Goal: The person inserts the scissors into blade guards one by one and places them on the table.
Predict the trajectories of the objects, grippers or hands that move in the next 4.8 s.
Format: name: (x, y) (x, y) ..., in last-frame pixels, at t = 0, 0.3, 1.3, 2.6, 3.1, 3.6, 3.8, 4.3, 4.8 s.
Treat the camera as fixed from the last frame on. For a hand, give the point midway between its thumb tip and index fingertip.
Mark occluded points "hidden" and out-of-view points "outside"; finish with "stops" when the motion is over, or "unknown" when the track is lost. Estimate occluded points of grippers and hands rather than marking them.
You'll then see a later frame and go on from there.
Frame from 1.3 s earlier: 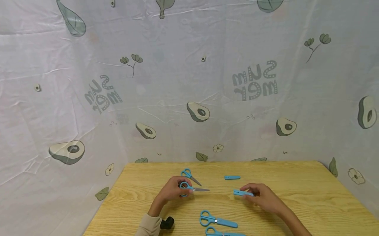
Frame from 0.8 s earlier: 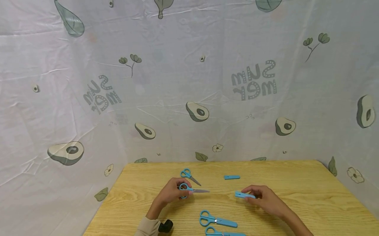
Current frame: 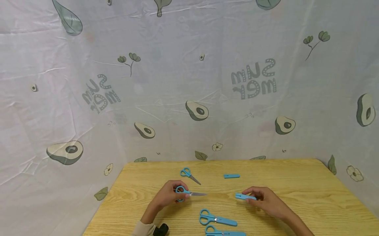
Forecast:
small blue-handled scissors: (189, 194) (187, 194) (186, 195) (186, 201) (188, 202) (188, 202) (189, 202) (192, 202) (193, 202)
blue plastic blade guard: (246, 197) (245, 197) (253, 203) (250, 208) (249, 209) (247, 209) (247, 209) (246, 209) (244, 209)
left hand: (193, 194) (191, 194) (189, 194) (188, 200) (189, 201) (190, 200) (191, 201) (194, 201) (195, 200)
right hand: (247, 196) (247, 197) (256, 201) (251, 207) (250, 207) (249, 208) (249, 208) (248, 208) (245, 207)

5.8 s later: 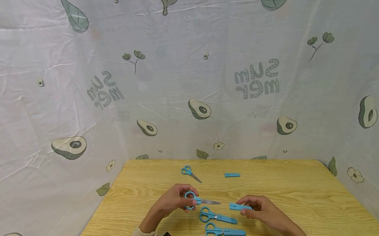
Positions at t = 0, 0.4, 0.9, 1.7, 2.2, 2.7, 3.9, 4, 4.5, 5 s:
small blue-handled scissors: (200, 201) (202, 202) (203, 203) (204, 204) (205, 204) (205, 203) (211, 202) (212, 202) stops
blue plastic blade guard: (240, 207) (239, 207) (238, 207) (236, 207) (236, 207) (232, 206) (232, 205) (232, 204) (229, 202) (230, 201)
left hand: (201, 200) (202, 200) (203, 201) (205, 201) (205, 201) (206, 200) (211, 199) stops
right hand: (243, 205) (241, 205) (239, 205) (238, 205) (238, 205) (234, 203) (234, 202) stops

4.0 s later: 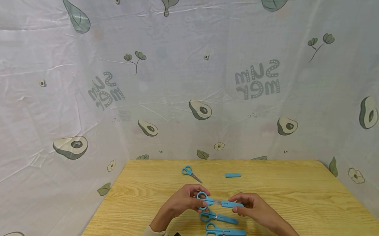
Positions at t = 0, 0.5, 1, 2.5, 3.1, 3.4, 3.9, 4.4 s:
left hand: (212, 200) (212, 199) (214, 198) (214, 200) (216, 202) (216, 202) (218, 204) (219, 206)

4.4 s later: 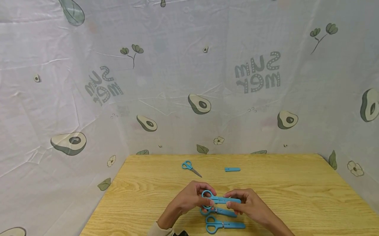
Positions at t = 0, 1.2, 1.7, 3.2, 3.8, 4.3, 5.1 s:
blue plastic blade guard: (230, 201) (229, 201) (228, 198) (227, 200) (226, 200) (225, 198) (223, 197)
left hand: (218, 200) (219, 199) (216, 194) (210, 193) (208, 192) stops

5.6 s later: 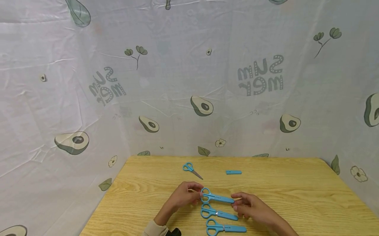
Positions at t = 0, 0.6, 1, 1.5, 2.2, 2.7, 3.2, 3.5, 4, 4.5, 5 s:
left hand: (207, 191) (205, 190) (202, 186) (198, 183) (190, 180) (182, 179) (179, 177) (180, 175) (181, 177) (182, 178) (186, 177)
right hand: (237, 201) (242, 199) (246, 197) (251, 195) (258, 195) (270, 196) (278, 195) (279, 192) (277, 192) (272, 194) (266, 190)

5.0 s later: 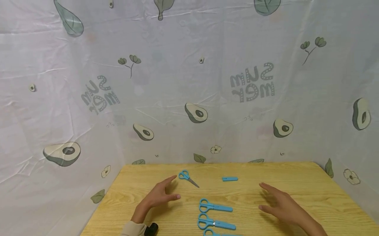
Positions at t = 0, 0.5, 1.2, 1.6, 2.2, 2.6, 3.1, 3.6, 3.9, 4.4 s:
left hand: (182, 185) (184, 183) (185, 182) (186, 180) (187, 178) (188, 176) (189, 175) stops
right hand: (262, 195) (254, 191) (250, 190) (248, 188) (242, 183) (242, 183) (239, 182) (239, 182) (237, 181) (235, 181)

